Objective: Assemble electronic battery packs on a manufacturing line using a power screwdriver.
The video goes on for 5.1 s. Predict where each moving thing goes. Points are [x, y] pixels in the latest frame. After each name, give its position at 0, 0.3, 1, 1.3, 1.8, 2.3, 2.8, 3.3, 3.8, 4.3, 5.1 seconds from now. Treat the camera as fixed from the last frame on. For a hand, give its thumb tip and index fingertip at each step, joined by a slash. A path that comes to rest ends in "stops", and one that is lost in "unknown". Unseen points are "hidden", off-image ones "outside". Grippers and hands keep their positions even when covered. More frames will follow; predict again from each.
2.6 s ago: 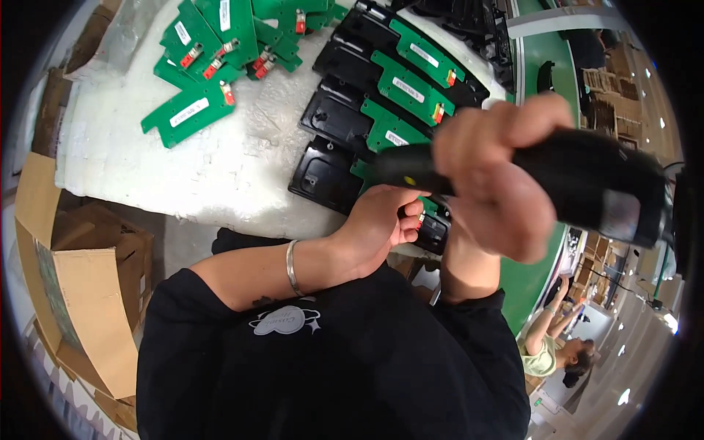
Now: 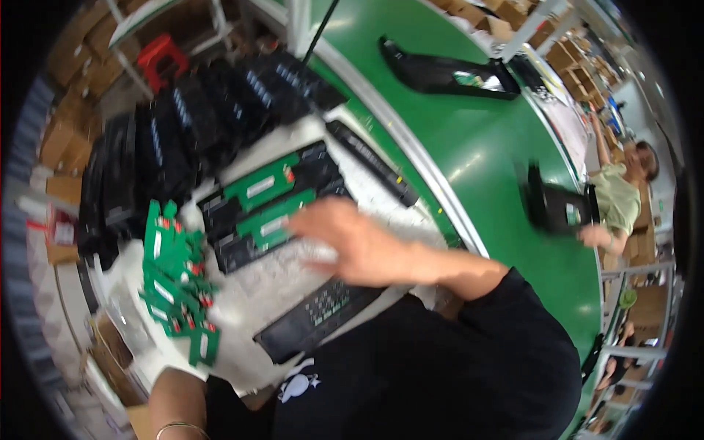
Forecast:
black housing with fitted board: [267, 185] [267, 185] [264, 206] hidden hidden hidden hidden hidden hidden hidden hidden
black housing with fitted board: [279, 228] [280, 220] [254, 188] [333, 258] [339, 286] [511, 199] [565, 264] stops
black housing with fitted board: [321, 313] [321, 313] [324, 272] [345, 266] hidden hidden hidden hidden hidden hidden hidden
black housing with blue buttons: [308, 84] [308, 84] [308, 84] [308, 84] [308, 84] [308, 84] [308, 84] [308, 82] [296, 78] [284, 85] [289, 186]
right hand: [310, 265]/[291, 223] [304, 236]/[283, 212] [298, 211]/[269, 150] [329, 302]/[285, 258] [335, 313]/[293, 268] [509, 196]/[509, 184] [425, 150]/[414, 129] [287, 68]/[322, 51] [279, 67]/[291, 59] [261, 79]/[276, 75] [283, 184]/[297, 150]

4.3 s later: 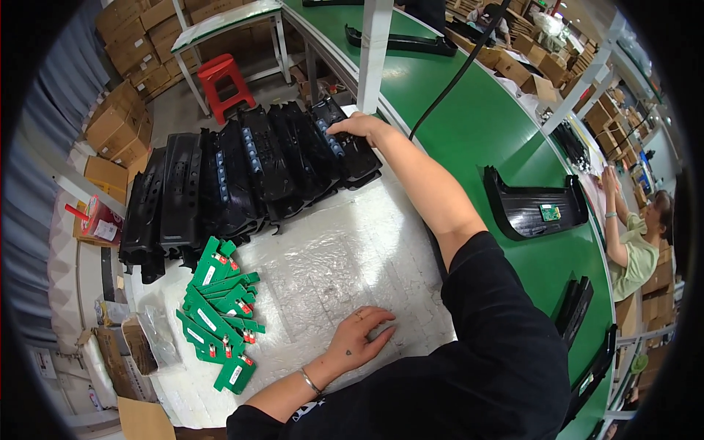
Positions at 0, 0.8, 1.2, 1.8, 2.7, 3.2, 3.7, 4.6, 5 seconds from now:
black housing with blue buttons: [345, 141] [343, 249] [340, 327] [353, 366] [353, 355] [371, 360] stops
black housing with blue buttons: hidden hidden [340, 282] [309, 305] [358, 331] stops
black housing with blue buttons: hidden hidden hidden hidden [323, 280] [345, 305] [348, 299] stops
black housing with blue buttons: hidden hidden hidden hidden hidden [279, 170] [275, 166] [338, 264] [339, 268]
left hand: [393, 330]/[393, 319] [335, 305]/[314, 265] [328, 342]/[338, 297] [345, 375]/[351, 346] [369, 375]/[363, 352] outside [278, 301]/[278, 279] [280, 260]/[289, 253] [275, 269]/[276, 257]
right hand: [325, 133]/[338, 128] [345, 250]/[358, 215] [356, 381]/[342, 373] [349, 284]/[347, 279] [361, 286]/[359, 274] [362, 289]/[340, 278] [292, 193]/[287, 190] [369, 238]/[367, 220] [359, 234]/[355, 225]

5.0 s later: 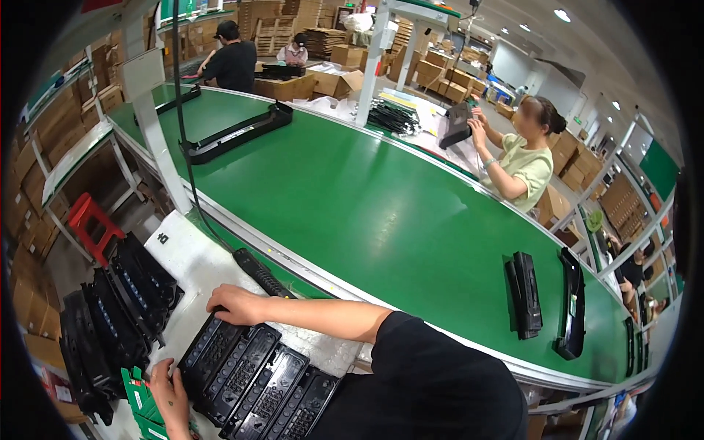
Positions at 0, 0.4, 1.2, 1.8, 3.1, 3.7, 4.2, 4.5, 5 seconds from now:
left hand: [176, 374]/[171, 364] [207, 389]/[183, 369] [211, 392]/[179, 373] [216, 402]/[179, 386] [243, 433]/[208, 418] outside/[219, 432] outside outside/[221, 435] outside
right hand: [219, 317]/[212, 311] [229, 314]/[221, 301] [230, 313]/[222, 300] [229, 315]/[220, 299] [280, 347]/[261, 329] [315, 367]/[299, 349] [317, 359]/[303, 340] [323, 346]/[306, 336] [326, 360]/[312, 349]

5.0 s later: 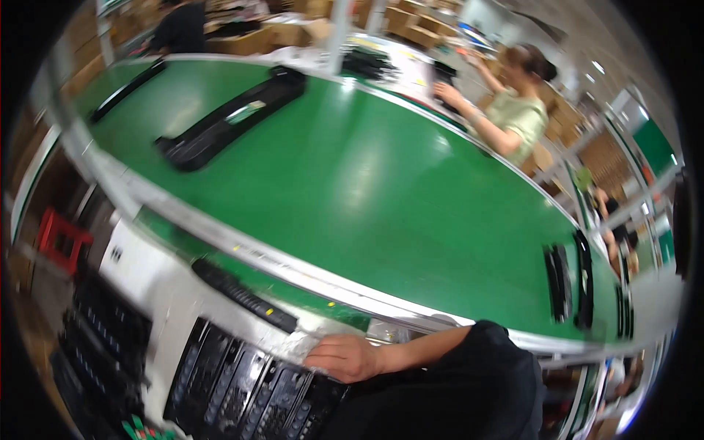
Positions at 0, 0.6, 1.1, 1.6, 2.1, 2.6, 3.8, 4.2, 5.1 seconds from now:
green circuit board: hidden outside outside outside outside outside outside outside [193, 379]
left hand: outside outside outside outside outside outside outside outside/[179, 417] outside
right hand: [327, 366]/[310, 359] [252, 368]/[233, 362] outside outside outside outside outside outside/[199, 429] [218, 381]/[190, 376]

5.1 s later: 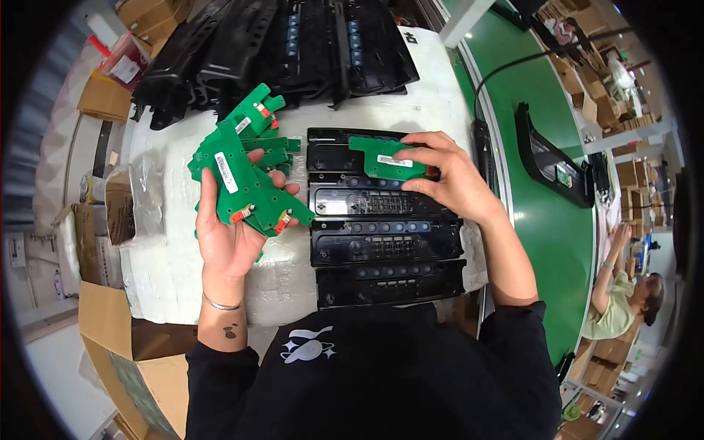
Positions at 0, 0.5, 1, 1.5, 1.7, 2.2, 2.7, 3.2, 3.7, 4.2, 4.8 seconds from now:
green circuit board: [264, 209] [311, 211] hidden hidden hidden hidden [336, 212] [338, 216] [337, 218] hidden hidden
green circuit board: [228, 174] [273, 174] [275, 169] [282, 177] [283, 177] [276, 183] [292, 186] [294, 185] [294, 185] [307, 180] [301, 183]
green circuit board: [394, 159] [395, 143] [318, 211] [323, 219] [325, 217] [331, 204] [387, 150] stops
left hand: [207, 171]/[266, 150] [262, 168]/[309, 153] [309, 201]/[315, 161] [315, 205]/[325, 173] [317, 203]/[327, 173] [322, 197]/[322, 170] [290, 179]/[324, 167] [292, 179]/[328, 171] [294, 181]/[328, 172] [307, 191]/[330, 162] [293, 218]/[320, 174]
right hand: [414, 186]/[405, 156] [411, 171]/[403, 146] [392, 150]/[376, 136] [380, 158]/[356, 137] [376, 158]/[352, 138] [349, 234]/[355, 197] [418, 166]/[405, 138] [416, 168]/[408, 149] [419, 166]/[410, 151] [351, 217]/[359, 182] [335, 227]/[336, 178]

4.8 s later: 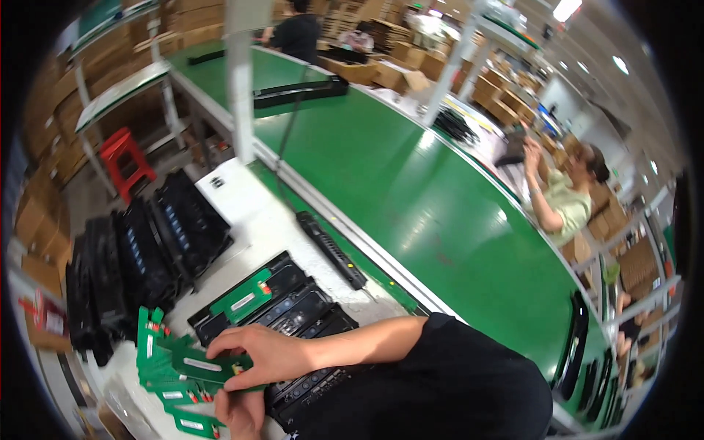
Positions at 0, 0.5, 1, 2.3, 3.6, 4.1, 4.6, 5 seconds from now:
green circuit board: hidden [196, 356] [194, 368] [196, 383] [218, 410] [225, 408] [249, 397] [310, 370]
green circuit board: [204, 364] [264, 297] [263, 328] stops
green circuit board: hidden hidden hidden [188, 374] [292, 358] [290, 360] [283, 364] [283, 364]
left hand: [214, 391]/[212, 349] [174, 388]/[174, 338] [204, 384]/[183, 338] [188, 384]/[179, 344] [207, 413]/[202, 378] [210, 414]/[210, 376] [214, 397]/[232, 362] [268, 403]/[230, 378]
right hand: [235, 383]/[214, 352] [294, 314]/[280, 290] [298, 323]/[281, 315] [299, 319]/[285, 311] [331, 349]/[310, 340] [333, 344]/[315, 336] [318, 370]/[300, 354] [342, 368]/[324, 357]

